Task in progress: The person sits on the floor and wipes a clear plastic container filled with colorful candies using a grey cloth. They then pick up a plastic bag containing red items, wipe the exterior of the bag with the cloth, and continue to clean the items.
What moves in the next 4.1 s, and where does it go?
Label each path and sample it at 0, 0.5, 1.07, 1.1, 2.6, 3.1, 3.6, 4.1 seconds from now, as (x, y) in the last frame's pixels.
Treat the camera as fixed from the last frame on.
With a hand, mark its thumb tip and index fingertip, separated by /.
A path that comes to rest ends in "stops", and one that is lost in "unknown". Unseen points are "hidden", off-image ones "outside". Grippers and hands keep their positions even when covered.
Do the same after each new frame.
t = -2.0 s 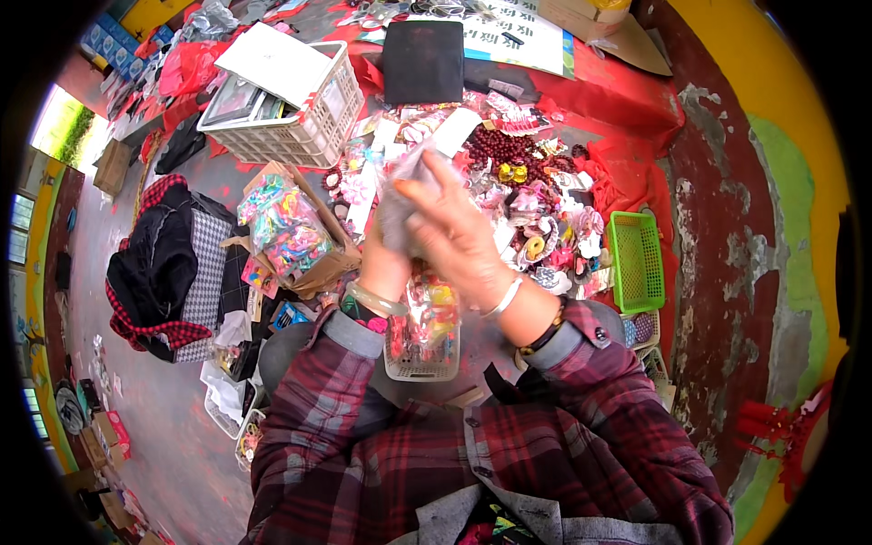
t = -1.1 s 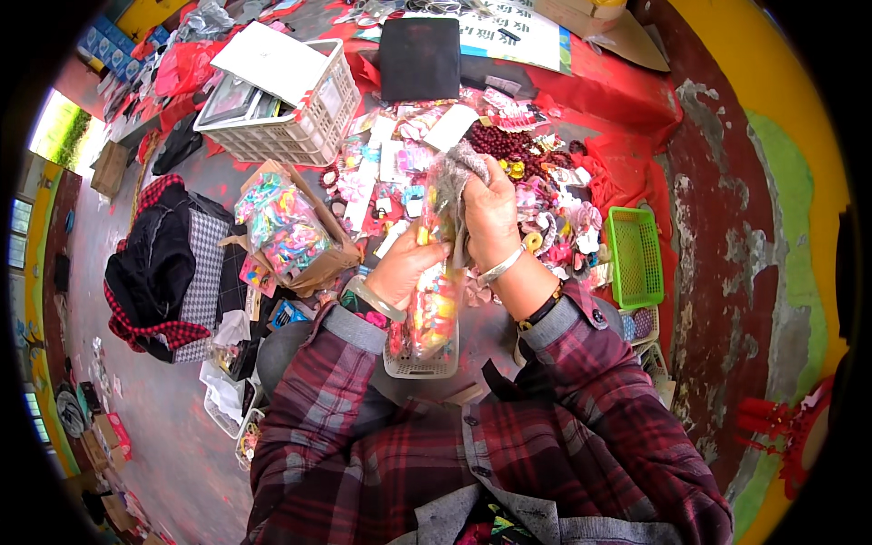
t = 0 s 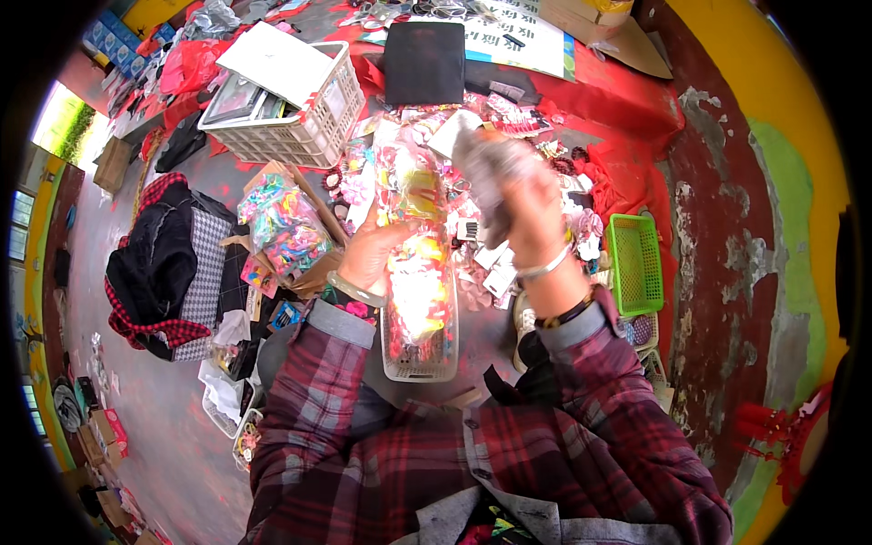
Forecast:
grey cloth: (488, 174) (423, 209) (517, 153) (514, 154) (468, 204) (423, 233) (407, 224) (463, 194)
clear plastic packet of red and yellow items: (416, 238) (428, 276) (406, 228) (403, 228) (432, 236) (370, 212) (353, 172) (349, 218)
left hand: (415, 224)/(410, 183) (451, 242)/(442, 192) (393, 217)/(400, 186) (386, 214)/(397, 186) (422, 215)/(422, 201) (343, 185)/(355, 170) (331, 188)/(323, 174) (281, 195)/(342, 152)
right hand: (499, 175)/(482, 138) (425, 197)/(435, 156) (557, 126)/(524, 117) (557, 129)/(523, 115) (456, 162)/(443, 166) (404, 224)/(394, 221) (411, 256)/(419, 207) (497, 183)/(458, 181)

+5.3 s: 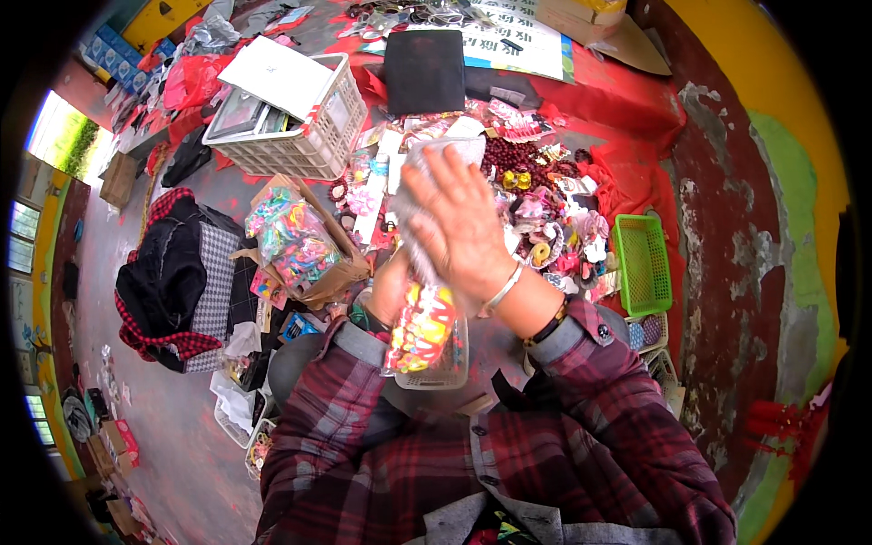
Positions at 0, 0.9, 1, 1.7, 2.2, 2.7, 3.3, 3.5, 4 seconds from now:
grey cloth: (420, 198) (457, 172) (463, 193) (412, 209) (399, 239) (365, 248) (411, 204) (388, 235) (489, 200)
clear plastic packet of red and yellow items: (425, 293) (421, 259) (425, 258) (408, 266) (415, 303) (401, 238) (408, 278) (411, 234) (431, 271)
left hand: (407, 231)/(435, 217) (381, 228)/(425, 207) (384, 230)/(429, 213) (369, 210)/(411, 191) (375, 230)/(403, 209) (350, 205)/(387, 187) (393, 214)/(422, 197) (370, 212)/(406, 199) (402, 224)/(446, 224)
right hand: (415, 222)/(410, 171) (457, 184)/(466, 159) (471, 167)/(459, 173) (418, 222)/(421, 183) (403, 246)/(384, 207) (383, 320)/(357, 279) (423, 230)/(433, 189) (392, 288)/(403, 237) (527, 150)/(502, 146)

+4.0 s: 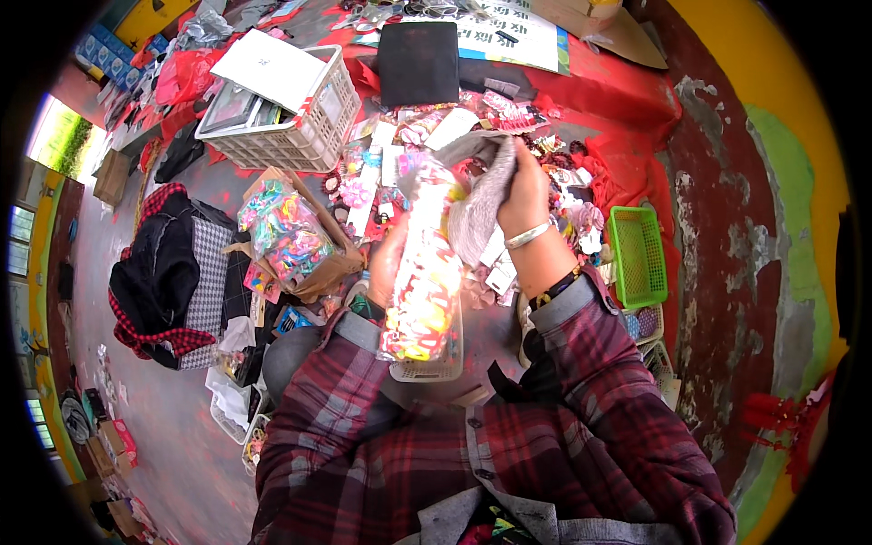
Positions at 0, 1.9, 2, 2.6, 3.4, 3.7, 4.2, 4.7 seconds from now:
grey cloth: (482, 191) (482, 203) (485, 203) (492, 179) (439, 189) (440, 192) (450, 175) (458, 175)
clear plastic packet of red and yellow items: (425, 262) (425, 236) (423, 236) (426, 242) (436, 266) (442, 266) (445, 245) (450, 240)
left hand: (395, 214)/(439, 214) (420, 221)/(421, 202) (418, 221)/(418, 202) (430, 228)/(429, 208) (444, 238)/(445, 211) (448, 241)/(448, 213) (452, 243)/(439, 204) (454, 250)/(448, 205)
right hand: (521, 140)/(496, 136) (490, 194)/(487, 169) (498, 195)/(497, 173) (501, 145)/(493, 142) (425, 199)/(464, 147) (434, 189)/(456, 156) (455, 170)/(471, 157) (470, 157)/(483, 150)

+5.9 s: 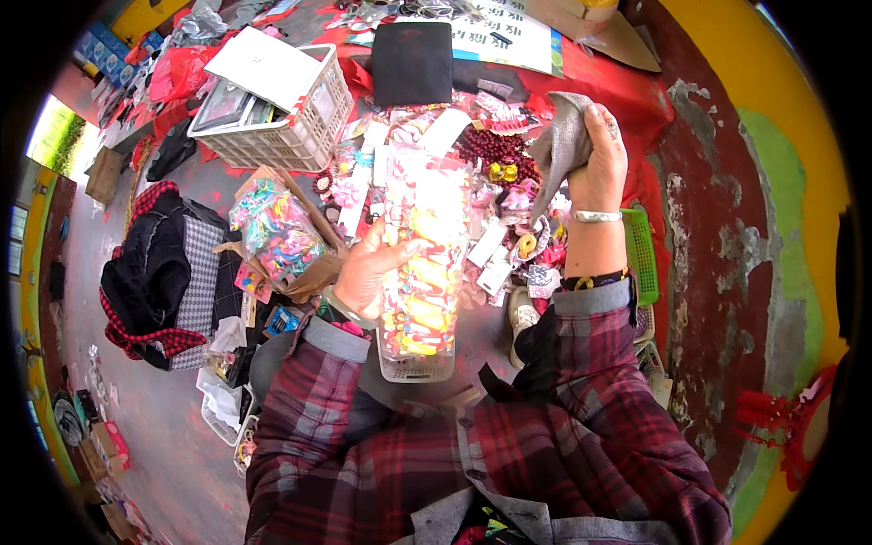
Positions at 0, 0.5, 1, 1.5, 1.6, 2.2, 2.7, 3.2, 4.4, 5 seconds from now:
grey cloth: (561, 147) (414, 194) (460, 168) (388, 221) (394, 228) (460, 196) (380, 246) (420, 237) (380, 246) (390, 273)
clear plastic packet of red and yellow items: (424, 256) (417, 271) (437, 257) (355, 202) (363, 196) (417, 251) (345, 202) (416, 257) (368, 198) (349, 195)
left hand: (415, 245)/(422, 210) (389, 221)/(399, 197) (428, 258)/(436, 219) (327, 192)/(376, 179) (332, 194)/(382, 182) (352, 208)/(410, 199) (297, 194)/(347, 170) (368, 211)/(415, 196) (322, 200)/(380, 187) (316, 195)/(361, 178)
right hand: (592, 110)/(589, 104) (389, 244)/(385, 190) (461, 149)/(471, 141) (401, 274)/(382, 217) (382, 283)/(365, 228) (468, 150)/(458, 155) (389, 294)/(362, 238) (408, 201)/(411, 153) (366, 301)/(344, 249) (377, 267)/(366, 217)

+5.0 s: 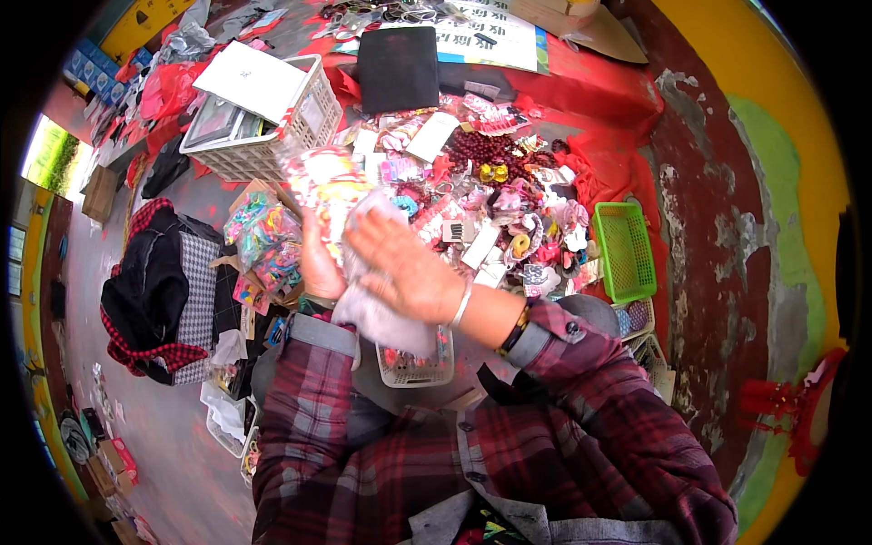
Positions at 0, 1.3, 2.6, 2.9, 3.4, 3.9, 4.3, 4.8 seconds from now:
grey cloth: (381, 279) (413, 244) (358, 257) (404, 190) (412, 182) (455, 160) (463, 156) (514, 135)
clear plastic packet of red and yellow items: (338, 204) (369, 179) (389, 270) (413, 275) (407, 276) (390, 262) (424, 258) (427, 258)
left hand: (306, 206)/(350, 187) (349, 202)/(336, 183) (334, 220)/(376, 202) (370, 222)/(415, 214) (374, 242)/(414, 230) (348, 231)/(402, 206) (401, 250)/(431, 230) (415, 287)/(440, 252)
right hand: (369, 274)/(355, 225) (399, 216)/(404, 192) (373, 278)/(352, 227) (410, 192)/(413, 156) (424, 175)/(415, 157) (472, 150)/(439, 132) (460, 158)/(467, 134) (539, 115)/(514, 106)

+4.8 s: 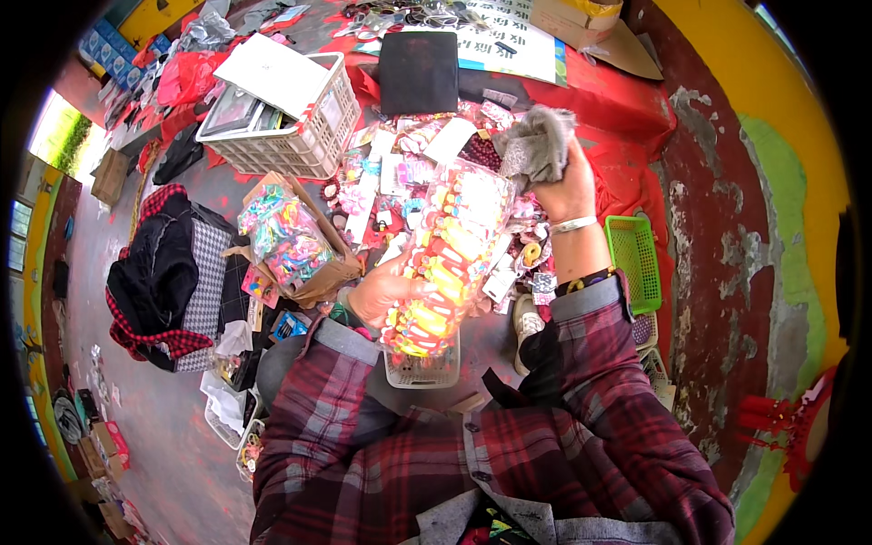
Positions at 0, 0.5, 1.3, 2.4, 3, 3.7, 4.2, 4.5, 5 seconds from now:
grey cloth: (535, 146) (473, 199) (406, 222) (440, 191) (467, 183) (419, 243) (385, 291) (402, 240) (439, 185)
clear plastic packet of red and yellow items: (447, 259) (443, 279) (403, 232) (355, 218) (394, 186) (319, 203) (348, 200) (394, 237) (432, 259)
left hand: (435, 286)/(459, 254) (437, 304)/(466, 273) (371, 204)/(402, 197) (326, 205)/(347, 190) (352, 208)/(373, 210) (287, 196)/(311, 174) (302, 197)/(354, 176) (350, 206)/(400, 194) (398, 219)/(443, 217)
right hand: (561, 128)/(537, 118) (477, 206)/(465, 182) (423, 224)/(408, 190) (452, 215)/(441, 172) (463, 190)/(463, 170) (422, 234)/(409, 223) (403, 296)/(368, 243) (414, 235)/(406, 200) (446, 198)/(450, 171)

